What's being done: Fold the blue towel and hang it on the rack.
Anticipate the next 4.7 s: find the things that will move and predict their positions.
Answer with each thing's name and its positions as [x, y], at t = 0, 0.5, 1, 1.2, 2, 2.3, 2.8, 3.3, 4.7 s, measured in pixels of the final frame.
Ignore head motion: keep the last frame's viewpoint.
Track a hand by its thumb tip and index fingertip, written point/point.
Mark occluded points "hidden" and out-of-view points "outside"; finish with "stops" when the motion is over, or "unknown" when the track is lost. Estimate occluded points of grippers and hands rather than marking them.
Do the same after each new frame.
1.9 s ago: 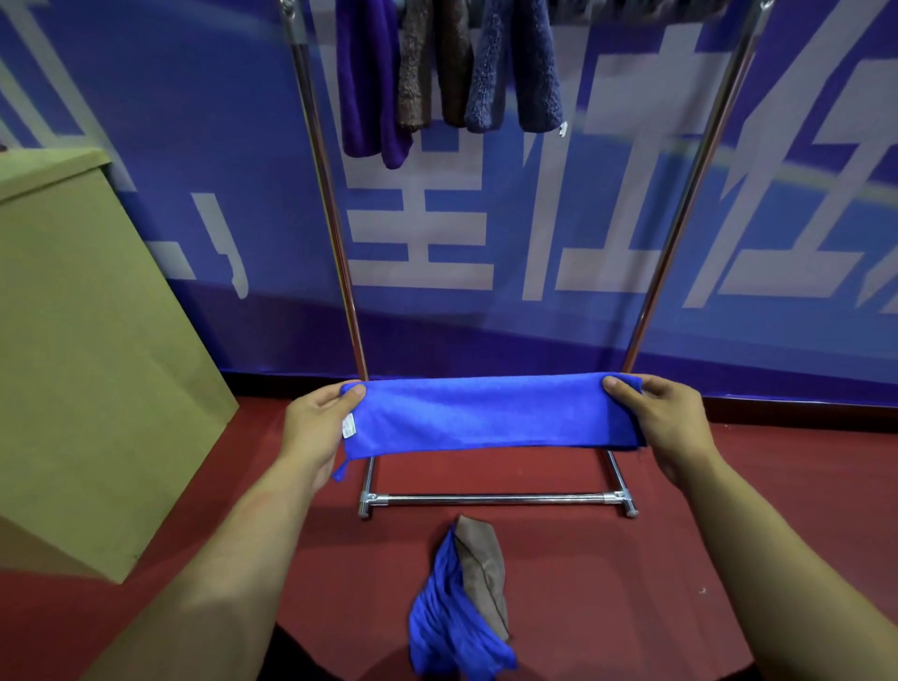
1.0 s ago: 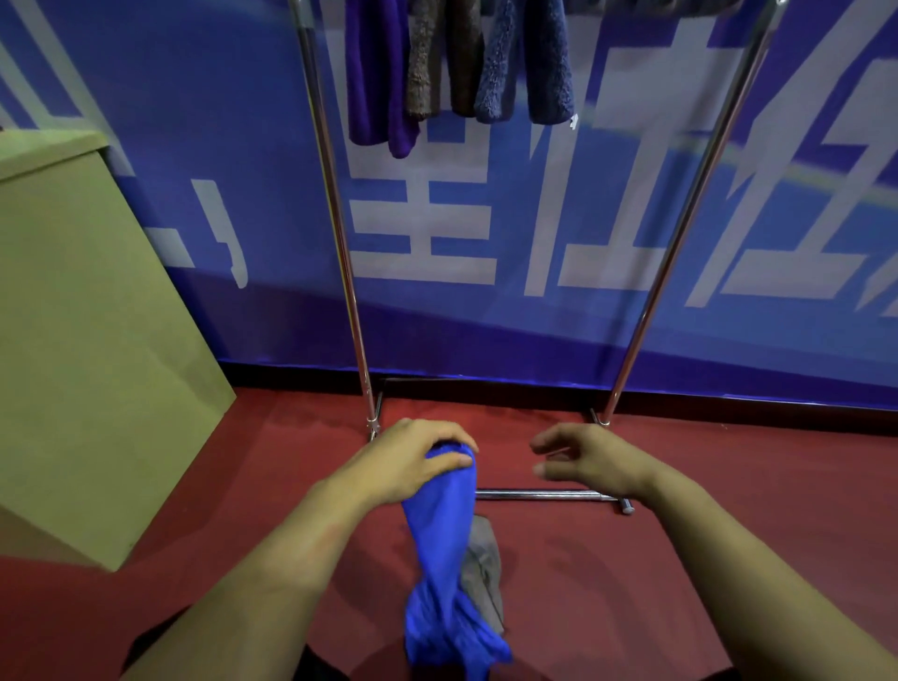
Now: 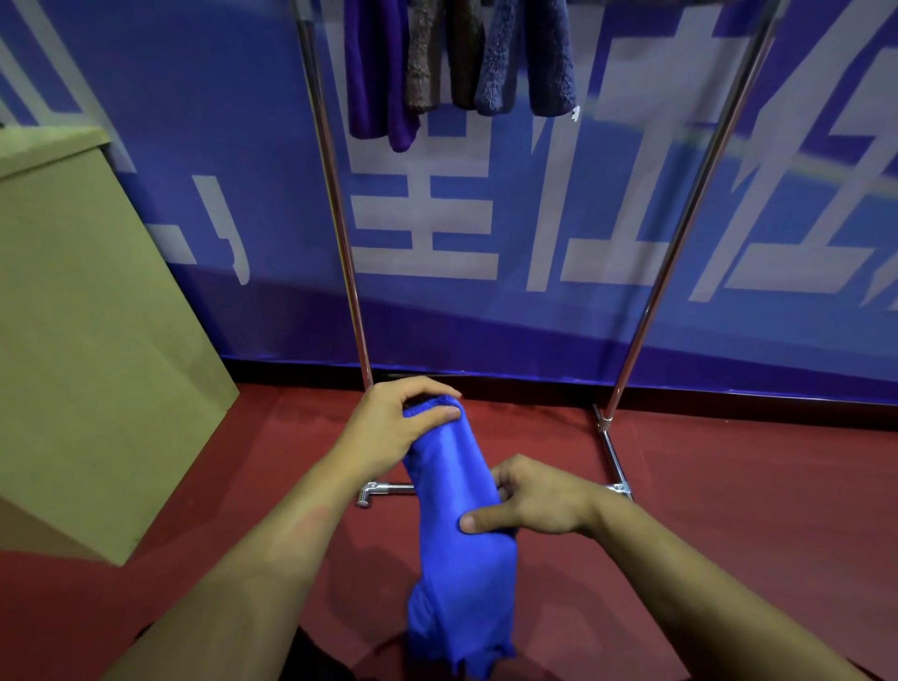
blue towel: [463, 527] [473, 466] [482, 450] [482, 445] [498, 438] [490, 443] [487, 467] [483, 444] [629, 16]
left hand: [453, 411]/[457, 396] [445, 382]/[469, 426] [471, 396]/[483, 409] [464, 394]/[481, 405] [491, 420]/[492, 430] [486, 416]/[495, 418] [499, 418]/[508, 424] [471, 389]/[480, 393] [606, 23]/outside
right hand: [462, 523]/[470, 523] [498, 413]/[480, 410] [505, 413]/[494, 394] [503, 412]/[495, 401] [491, 424]/[495, 392] [491, 417]/[512, 375] [465, 441]/[478, 398] [475, 430]/[480, 419] [698, 39]/outside

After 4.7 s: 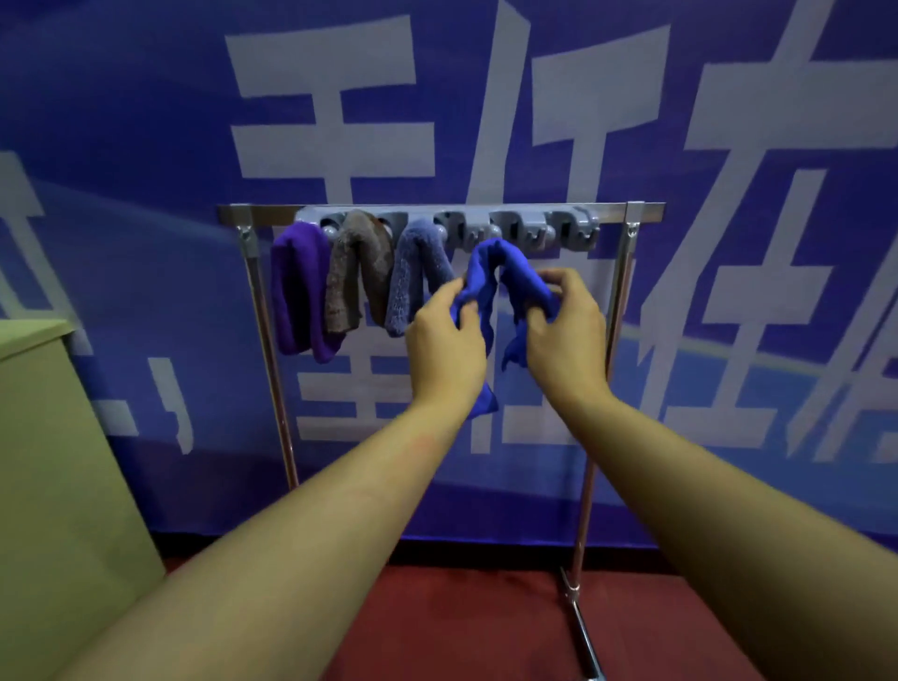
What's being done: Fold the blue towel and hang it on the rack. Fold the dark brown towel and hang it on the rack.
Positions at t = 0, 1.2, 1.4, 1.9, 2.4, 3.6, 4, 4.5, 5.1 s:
blue towel: [498, 274] [483, 280] [489, 294] stops
dark brown towel: outside outside outside outside outside outside [399, 659] [393, 649] [391, 630]
left hand: [466, 297]/[469, 274] [462, 322]/[460, 305] [439, 359]/[435, 341] [384, 617]/[387, 594] outside outside [344, 630]/[377, 670] [347, 627]/[369, 642] [295, 588]/[316, 593]
right hand: [541, 305]/[532, 280] [503, 321]/[506, 294] [491, 363]/[505, 336] [423, 620]/[435, 581] outside outside [400, 601]/[365, 634] [416, 590]/[387, 614] [456, 586]/[442, 578]

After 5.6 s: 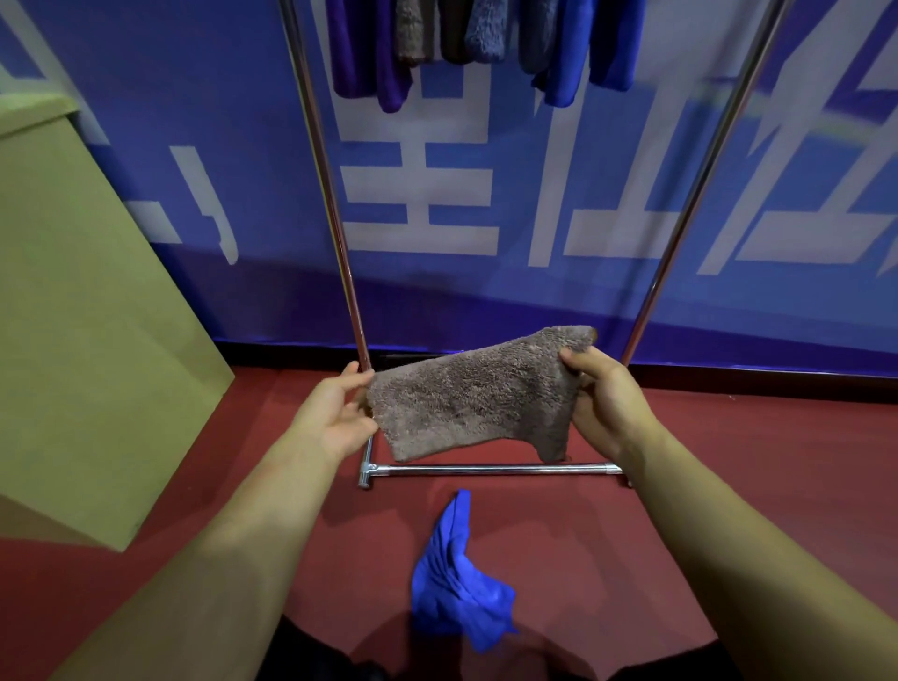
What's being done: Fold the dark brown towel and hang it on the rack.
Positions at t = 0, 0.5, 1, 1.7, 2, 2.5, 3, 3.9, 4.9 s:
dark brown towel: [480, 397] [495, 393] [491, 401] [481, 368] [482, 363] [485, 377] [488, 360] [488, 370] [474, 388]
left hand: [381, 379]/[365, 359] [435, 434]/[447, 456] [396, 364]/[394, 352] [367, 333]/[357, 323] [373, 340]/[365, 324] [379, 352]/[375, 329] [373, 329]/[364, 315] [393, 355]/[360, 316] [367, 354]/[358, 331]
right hand: [559, 357]/[545, 343] [559, 345]/[547, 331] [581, 353]/[571, 357] [601, 332]/[592, 318] [598, 331]/[597, 312] [598, 341]/[599, 323] [611, 323]/[617, 308] [585, 353]/[623, 308] [572, 377]/[575, 344]

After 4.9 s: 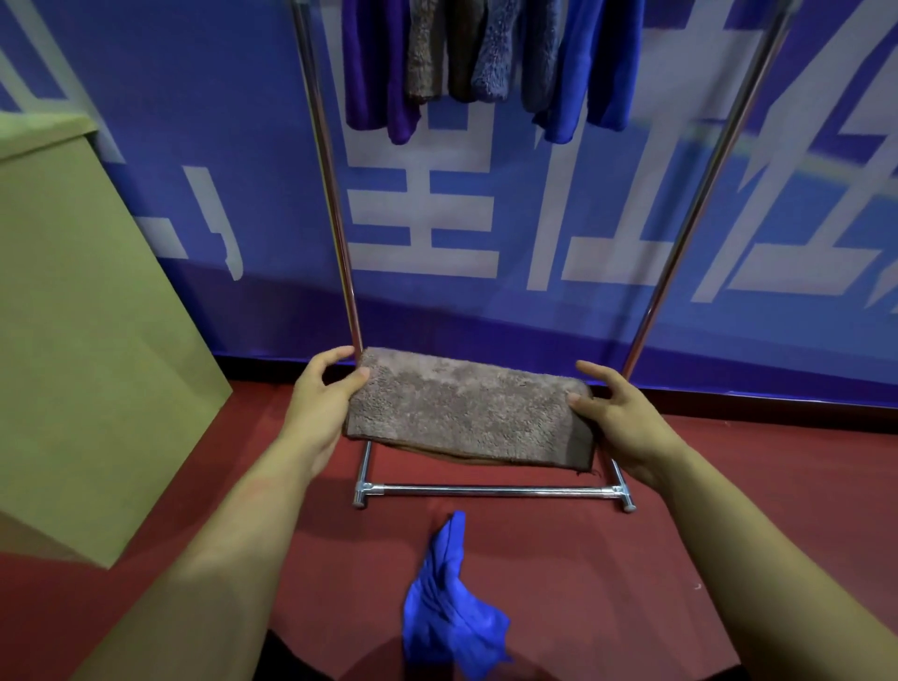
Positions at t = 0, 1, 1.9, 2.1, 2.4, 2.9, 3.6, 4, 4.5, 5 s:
dark brown towel: [473, 409] [482, 386] [477, 419] [430, 470] [422, 476] [474, 510] [469, 445] [463, 440] [508, 400] [529, 325]
left hand: [369, 373]/[361, 350] [390, 372]/[376, 347] [397, 380]/[391, 363] [436, 421]/[437, 401] [453, 433]/[454, 414] [456, 409]/[453, 386] [485, 404]/[489, 398] [468, 385]/[478, 387] [497, 406]/[486, 380] [530, 355]/[539, 336]
right hand: [568, 400]/[571, 368] [570, 374]/[586, 343] [572, 439]/[572, 418] [540, 444]/[542, 420] [490, 461]/[493, 426] [463, 485]/[464, 484] [519, 370]/[519, 403] [460, 434]/[469, 395] [505, 387]/[503, 400] [533, 344]/[523, 323]

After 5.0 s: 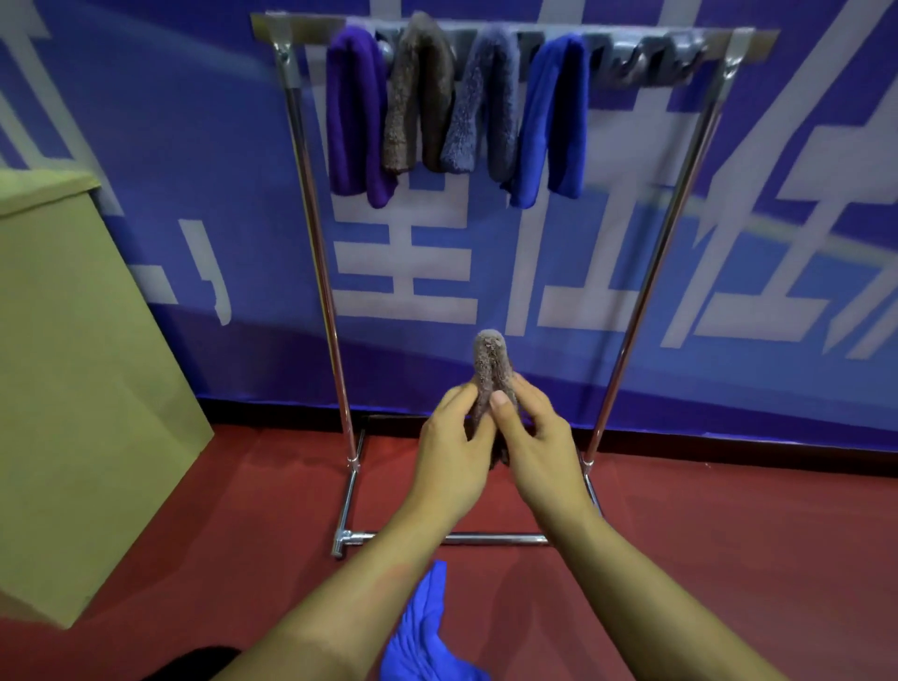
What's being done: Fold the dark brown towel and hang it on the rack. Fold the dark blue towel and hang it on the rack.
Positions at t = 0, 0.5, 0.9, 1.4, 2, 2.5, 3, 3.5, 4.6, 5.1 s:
dark brown towel: [491, 376] [637, 110] [663, 18] [627, 104] [625, 134] stops
dark blue towel: [421, 639] [421, 639] [421, 639] [421, 639] [421, 639] [421, 639] [421, 639] [440, 639] [436, 505] [470, 476]
left hand: [493, 404]/[501, 386] [600, 161]/[631, 108] [599, 81]/[619, 26] [586, 149]/[599, 139] [527, 298]/[526, 291] [441, 522]/[442, 518] [416, 638]/[401, 645] [438, 632]/[449, 629] [390, 445]/[396, 442] [425, 488]/[420, 442]
right hand: [495, 394]/[487, 374] [661, 136]/[638, 124] [714, 62]/[696, 31] [662, 133]/[641, 126] [586, 297]/[590, 285] [484, 511]/[488, 506] [447, 640]/[455, 646] [439, 613]/[438, 634] [507, 425]/[472, 441] [505, 415]/[469, 428]

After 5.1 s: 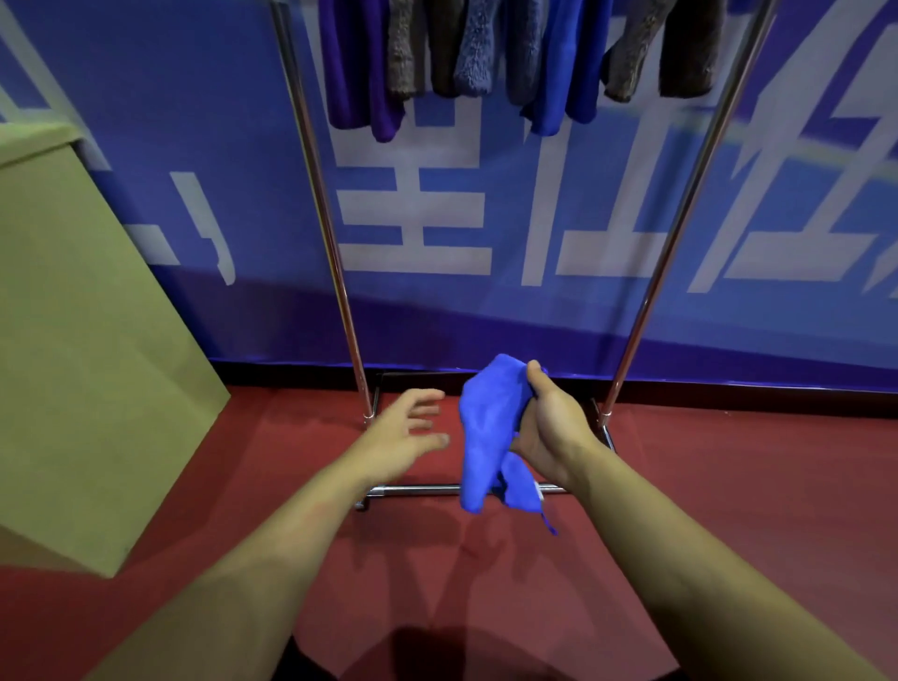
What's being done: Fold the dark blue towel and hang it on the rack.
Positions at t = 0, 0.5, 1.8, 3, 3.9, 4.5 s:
dark blue towel: [495, 428] [478, 397] [463, 427] [489, 396] [493, 387] [492, 374]
left hand: [448, 441]/[440, 396] [467, 414]/[473, 417] [394, 383]/[414, 370] [371, 376]/[363, 359] [372, 363]/[367, 345] [354, 338]/[352, 328]
right hand: [531, 365]/[492, 380] [549, 346]/[501, 354] [545, 364]/[525, 375] [603, 342]/[588, 354] [622, 339]/[607, 349] [623, 330]/[614, 335]

